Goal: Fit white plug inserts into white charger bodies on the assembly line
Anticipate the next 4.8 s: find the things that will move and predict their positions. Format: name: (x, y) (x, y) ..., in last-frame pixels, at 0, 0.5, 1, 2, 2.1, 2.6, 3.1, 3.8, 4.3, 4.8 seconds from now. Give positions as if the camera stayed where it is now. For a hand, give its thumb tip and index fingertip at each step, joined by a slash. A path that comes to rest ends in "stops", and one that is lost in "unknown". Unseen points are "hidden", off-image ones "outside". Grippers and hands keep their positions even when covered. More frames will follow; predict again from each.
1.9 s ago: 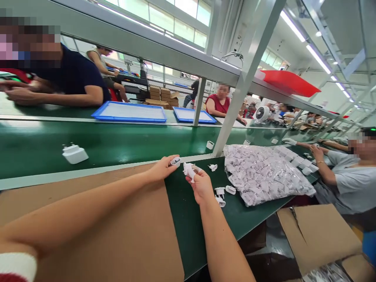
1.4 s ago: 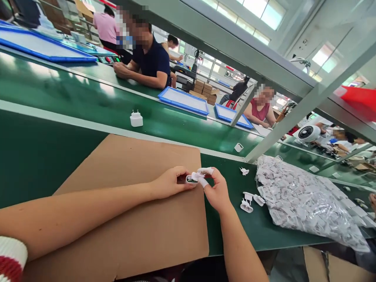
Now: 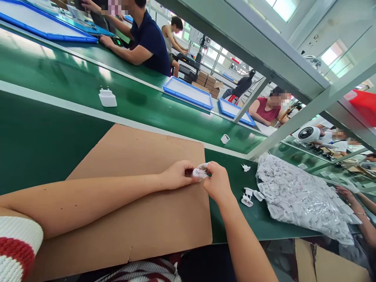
white charger body: (196, 174) (201, 176) (210, 178) (184, 119) stops
white charger body: (225, 139) (225, 139) (225, 139) (203, 127) (204, 128) (202, 173) (197, 171) (196, 171) (195, 172) (191, 172)
white two-pin plug insert: (200, 172) (204, 174) (209, 175) (187, 113) stops
white two-pin plug insert: (246, 168) (246, 168) (246, 168) (226, 162) (227, 161) (216, 166) (211, 171) (216, 170) (204, 169) (196, 171)
left hand: (202, 180)/(198, 176) (195, 179)/(200, 169) (200, 177)/(199, 174) (204, 133)/(200, 128) (204, 133)/(204, 127) (199, 182)/(203, 163) (197, 180)/(198, 176) (197, 179)/(196, 177) (198, 179)/(197, 176) (199, 179)/(195, 178)
right hand: (210, 180)/(200, 174) (209, 179)/(201, 175) (206, 170)/(207, 157) (225, 163)/(225, 158) (227, 162)/(226, 158) (214, 168)/(215, 163) (212, 172)/(210, 162) (214, 167)/(214, 160) (203, 168)/(205, 167) (200, 171)/(195, 168)

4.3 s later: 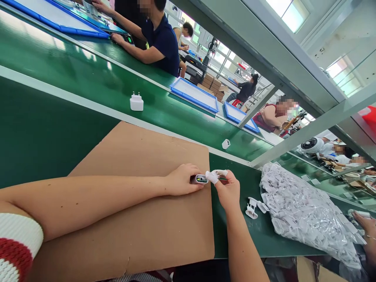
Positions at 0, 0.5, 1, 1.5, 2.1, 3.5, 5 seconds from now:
white charger body: (201, 179) (193, 179) (202, 185) (184, 127) (138, 102) stops
white charger body: (226, 144) (226, 144) (226, 144) (226, 144) (207, 130) (192, 172) (195, 127)
white two-pin plug insert: (210, 176) (197, 177) (206, 182) (185, 124) (138, 95) stops
white two-pin plug insert: hidden hidden hidden (254, 203) (237, 176) (195, 171) (192, 123)
left hand: (203, 186)/(202, 183) (204, 186)/(199, 185) (205, 186)/(198, 185) (185, 131)/(184, 128) (203, 133)/(201, 128) (202, 181)/(198, 178) (192, 133)/(184, 121)
right hand: (208, 175)/(211, 174) (205, 178)/(200, 175) (205, 179)/(201, 176) (251, 207)/(253, 197) (230, 175)/(233, 172) (208, 174)/(201, 168) (225, 177)/(222, 170)

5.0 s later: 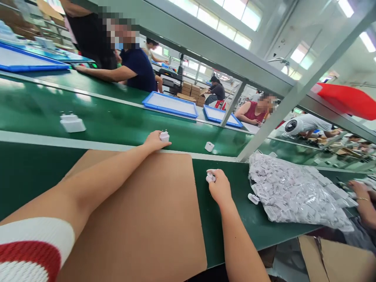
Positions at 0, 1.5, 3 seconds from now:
white charger body: (164, 138) (132, 137) (132, 137)
white charger body: (209, 146) (186, 186) (172, 189)
white two-pin plug insert: (164, 134) (131, 130) (131, 130)
white two-pin plug insert: (210, 177) (202, 171) (185, 184)
left hand: (170, 143)/(160, 134) (189, 192)/(191, 178) (183, 197)/(178, 193)
right hand: (210, 179)/(206, 172) (202, 171)/(202, 168) (186, 186)/(181, 179)

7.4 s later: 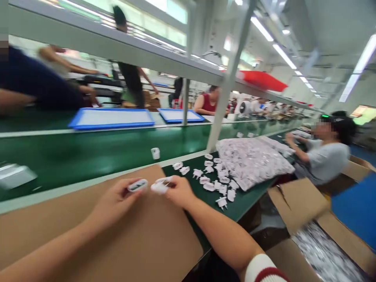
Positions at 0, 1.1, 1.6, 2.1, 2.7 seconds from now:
white charger body: (137, 186) (81, 234) (106, 165) (89, 170) (89, 170)
white charger body: (155, 154) (155, 154) (155, 154) (115, 159) (157, 194)
white two-pin plug insert: (159, 186) (28, 254) (92, 165) (85, 165) (85, 165)
white two-pin plug insert: hidden (164, 170) (172, 167) (167, 172) (156, 183)
left hand: (143, 194)/(144, 187) (144, 211)/(142, 209) (141, 161)/(139, 157) (112, 165)/(111, 155) (163, 197)/(148, 200)
right hand: (154, 191)/(152, 188) (152, 203)/(139, 206) (172, 178)/(170, 172) (167, 174)/(168, 166) (153, 183)/(157, 180)

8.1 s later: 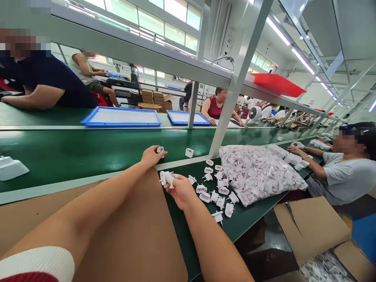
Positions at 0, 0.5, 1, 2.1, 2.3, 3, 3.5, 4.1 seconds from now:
white charger body: (160, 150) (120, 217) (89, 228) (95, 227) (115, 209) (122, 162) stops
white charger body: (189, 153) (189, 153) (189, 153) (189, 153) (189, 153) (168, 165) (147, 178) (165, 199)
white two-pin plug insert: (166, 179) (135, 197) (101, 219) (108, 217) (116, 204) (121, 156) stops
white two-pin plug insert: (192, 180) (192, 180) (192, 180) (192, 180) (192, 180) (180, 174) (169, 177) (138, 201)
left hand: (167, 153)/(161, 149) (143, 217)/(146, 189) (141, 218)/(139, 214) (141, 217)/(136, 214) (145, 205)/(142, 200) (148, 164)/(143, 151) (144, 186)/(138, 184) (143, 216)/(139, 212)
right hand: (163, 175)/(164, 178) (146, 191)/(150, 188) (152, 209)/(145, 211) (151, 210)/(144, 209) (155, 194)/(157, 179) (180, 175)/(177, 173) (168, 179)/(168, 174) (141, 199)/(136, 196)

